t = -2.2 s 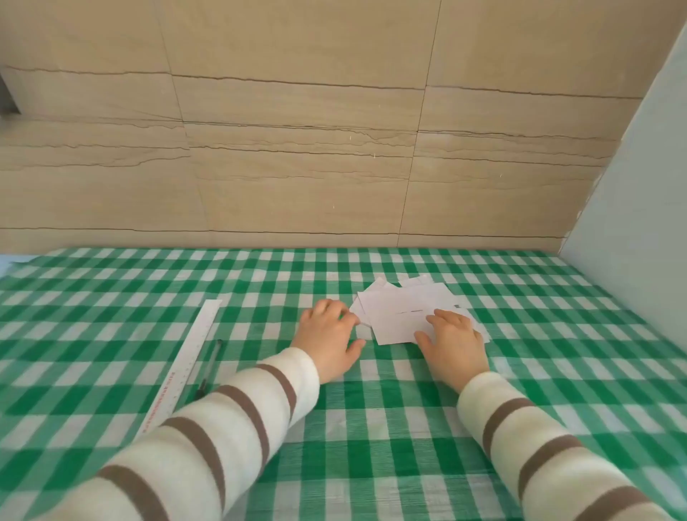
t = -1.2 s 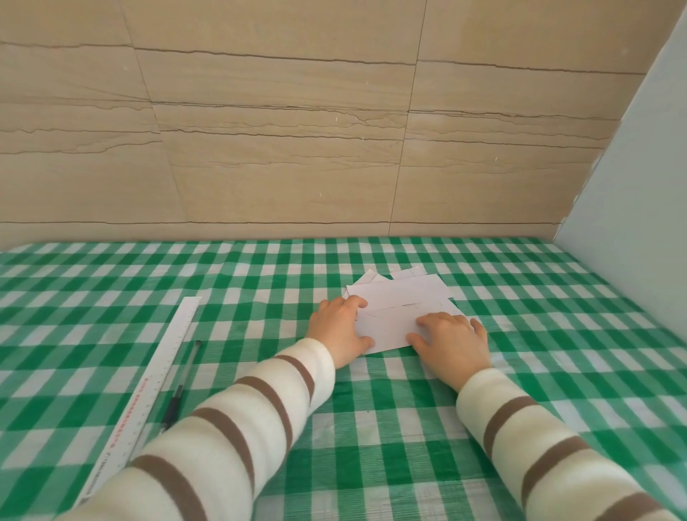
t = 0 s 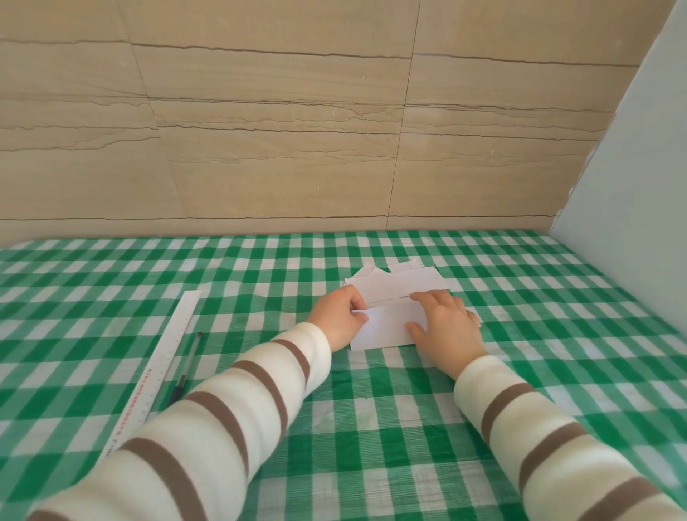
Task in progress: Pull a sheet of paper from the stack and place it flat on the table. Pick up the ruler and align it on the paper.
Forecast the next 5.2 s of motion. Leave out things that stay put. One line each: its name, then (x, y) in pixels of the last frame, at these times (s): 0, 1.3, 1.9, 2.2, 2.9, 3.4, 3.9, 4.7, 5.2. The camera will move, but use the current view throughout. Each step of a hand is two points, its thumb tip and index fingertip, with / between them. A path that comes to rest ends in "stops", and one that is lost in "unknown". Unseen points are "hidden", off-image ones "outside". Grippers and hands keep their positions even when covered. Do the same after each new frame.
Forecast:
white paper strip: (395, 323) (305, 367) (307, 412) (306, 417) (305, 418) (305, 419) (238, 433) stops
white ruler: (159, 363) (159, 363) (159, 363) (159, 363) (159, 363) (159, 363) (159, 363) (158, 367) (166, 348)
left hand: (364, 312)/(364, 311) (245, 354)/(257, 340) (245, 402)/(256, 387) (243, 405)/(254, 389) (242, 409)/(252, 387) (242, 409)/(251, 380) (163, 370)/(157, 352) (164, 379)/(131, 357) (152, 372)/(135, 360)
right hand: (410, 319)/(413, 291) (361, 340)/(359, 334) (360, 382)/(361, 372) (356, 387)/(358, 377) (356, 391)/(360, 382) (352, 393)/(362, 380) (296, 370)/(305, 360) (177, 368)/(156, 354) (176, 361)/(167, 343)

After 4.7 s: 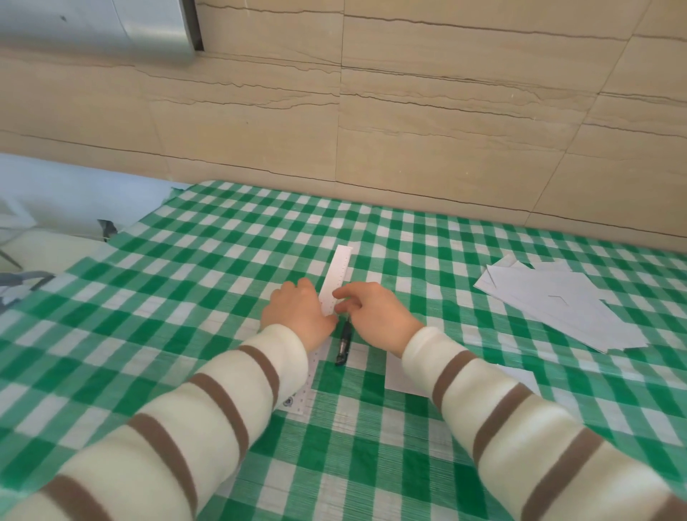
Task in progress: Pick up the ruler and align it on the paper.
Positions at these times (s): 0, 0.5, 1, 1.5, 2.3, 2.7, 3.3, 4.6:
white ruler: (326, 303) (330, 289) (330, 287) (323, 297) (320, 297) (316, 294) (335, 302) (458, 304)
left hand: (336, 313)/(308, 289) (323, 306)/(307, 292) (323, 308)/(314, 303) (313, 318)/(302, 297) (332, 314)/(307, 296) (315, 305)/(310, 292) (329, 277)/(324, 266) (422, 285)/(424, 283)
right hand: (355, 306)/(333, 291) (352, 300)/(338, 284) (349, 302)/(339, 290) (350, 286)/(343, 271) (341, 271)/(346, 264) (333, 272)/(329, 272) (348, 272)/(338, 265) (473, 328)/(466, 295)

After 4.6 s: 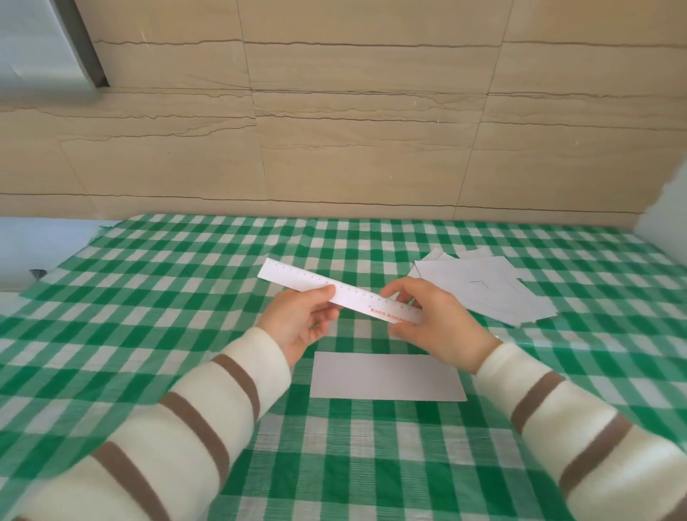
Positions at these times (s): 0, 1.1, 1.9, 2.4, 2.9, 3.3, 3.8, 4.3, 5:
white ruler: (370, 304) (418, 349) (411, 368) (412, 373) stops
left hand: (336, 291)/(341, 288) (323, 354)/(328, 333) (320, 377)/(328, 360) (324, 384)/(329, 372) (321, 386)/(328, 372) (321, 385)/(330, 371) (321, 386)/(328, 373) (321, 386)/(328, 373) (267, 323)/(277, 320)
right hand: (389, 325)/(378, 294) (441, 359)/(418, 332) (434, 384)/(419, 353) (437, 392)/(423, 362) (436, 394)/(425, 368) (438, 393)/(427, 372) (439, 394)/(429, 376) (441, 392)/(431, 376) (437, 385)/(428, 372)

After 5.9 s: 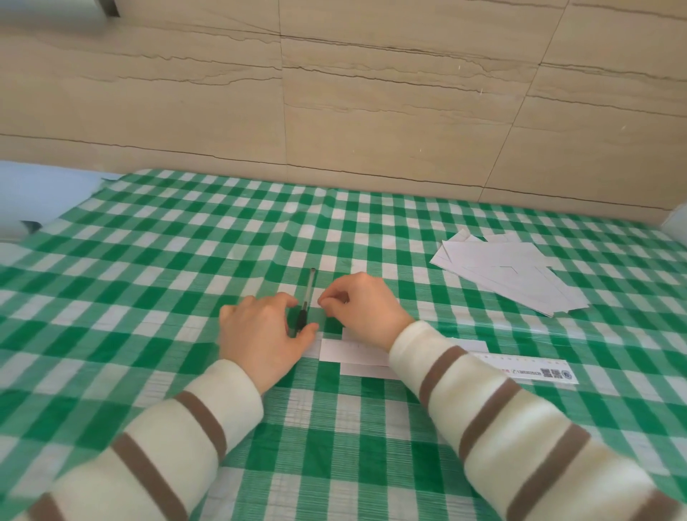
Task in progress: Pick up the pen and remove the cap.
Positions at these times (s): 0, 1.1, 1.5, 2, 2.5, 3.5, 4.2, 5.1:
clear pen with black grip: (306, 304) (311, 304) (325, 286) (362, 273) (402, 276) (412, 294) (481, 274) (450, 284)
black pen cap: (299, 328) (294, 327) (296, 319) (319, 295) (357, 290) (363, 298) (321, 269) (303, 298)
left hand: (319, 319)/(300, 298) (310, 318)/(303, 314) (315, 316)/(308, 310) (329, 298)/(327, 291) (357, 290)/(358, 293) (358, 302)/(352, 305) (321, 279)/(317, 288) (303, 298)/(305, 293)
right hand: (325, 299)/(318, 302) (319, 299)/(321, 317) (311, 277)/(316, 296) (353, 264)/(348, 275) (369, 283)/(370, 282) (376, 297)/(380, 297) (438, 266)/(446, 274) (414, 276)/(417, 281)

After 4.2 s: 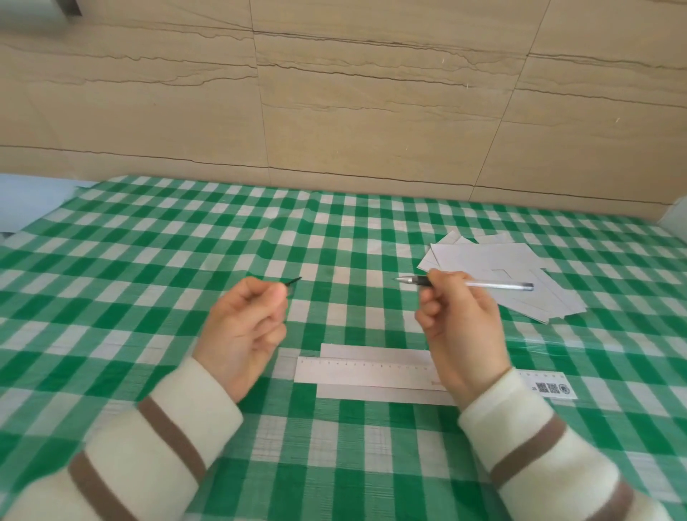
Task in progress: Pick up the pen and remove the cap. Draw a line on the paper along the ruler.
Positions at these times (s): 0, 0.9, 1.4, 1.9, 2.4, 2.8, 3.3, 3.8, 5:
clear pen with black grip: (466, 284) (433, 294) (431, 295) (439, 289) (407, 295) (374, 312) (366, 317) (365, 317) (376, 319)
black pen cap: (288, 284) (277, 312) (281, 317) stops
left hand: (290, 294)/(286, 303) (279, 312)/(280, 306) (282, 316)/(283, 308) (297, 306)/(293, 299) (326, 370)/(336, 362) (325, 375)/(338, 364) (325, 375)/(339, 363) (324, 375)/(341, 364) (335, 373)/(352, 365)
right hand: (420, 275)/(427, 284) (394, 287)/(396, 293) (392, 289)/(395, 294) (400, 282)/(401, 286) (370, 299)/(372, 303) (339, 324)/(343, 325) (333, 332)/(338, 336) (333, 333)/(337, 337) (345, 334)/(350, 338)

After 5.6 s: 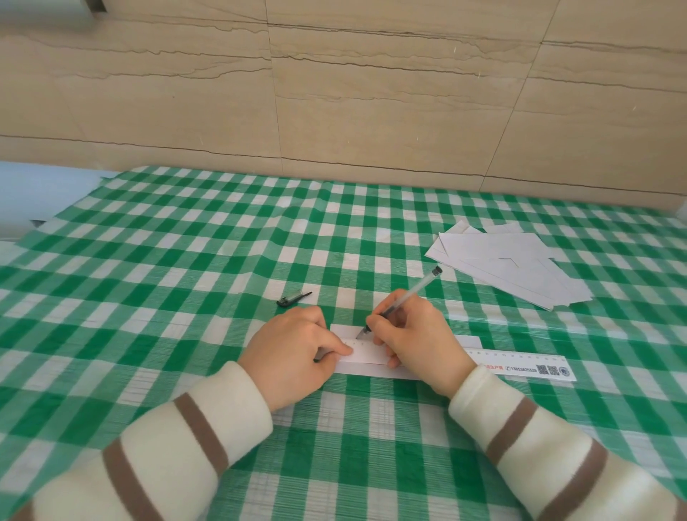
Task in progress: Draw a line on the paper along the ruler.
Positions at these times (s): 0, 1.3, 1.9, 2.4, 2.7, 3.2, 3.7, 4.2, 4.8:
clear pen with black grip: (398, 303) (431, 306) (444, 309) (458, 309) (459, 310) (458, 310) (469, 310) (482, 311) (502, 314)
left hand: (342, 349)/(359, 343) (357, 346)/(353, 351) (359, 347)/(361, 344) (359, 347)/(361, 345) (361, 346)/(361, 345) (405, 352)/(420, 348) stops
right hand: (368, 317)/(372, 320) (399, 318)/(403, 324) (411, 318)/(415, 324) (423, 320)/(427, 325) (424, 319)/(430, 326) (424, 319)/(429, 325) (435, 320)/(440, 327) (448, 323)/(452, 328) (464, 323)/(469, 330)

